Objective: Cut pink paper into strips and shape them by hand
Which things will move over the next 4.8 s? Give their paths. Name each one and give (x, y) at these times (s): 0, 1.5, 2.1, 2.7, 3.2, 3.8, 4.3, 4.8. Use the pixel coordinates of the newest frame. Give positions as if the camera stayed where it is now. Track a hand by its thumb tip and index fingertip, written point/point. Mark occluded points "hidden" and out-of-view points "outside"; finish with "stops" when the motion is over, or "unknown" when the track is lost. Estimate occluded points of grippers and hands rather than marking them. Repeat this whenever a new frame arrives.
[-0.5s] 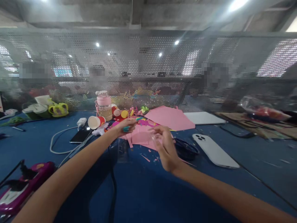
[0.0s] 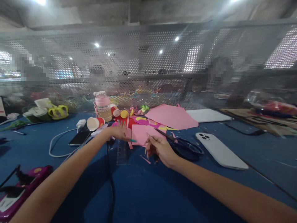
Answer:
large pink paper sheet: (172, 116) (169, 117) (170, 119) (141, 124) (139, 149) (123, 178) (128, 184) (136, 191)
right hand: (148, 135)/(147, 142) (152, 121)/(155, 117) (157, 115)/(155, 116) (141, 92)/(147, 95) (155, 111)/(173, 101) (151, 106)/(167, 105) (157, 139)/(166, 144) (165, 132)/(171, 136)

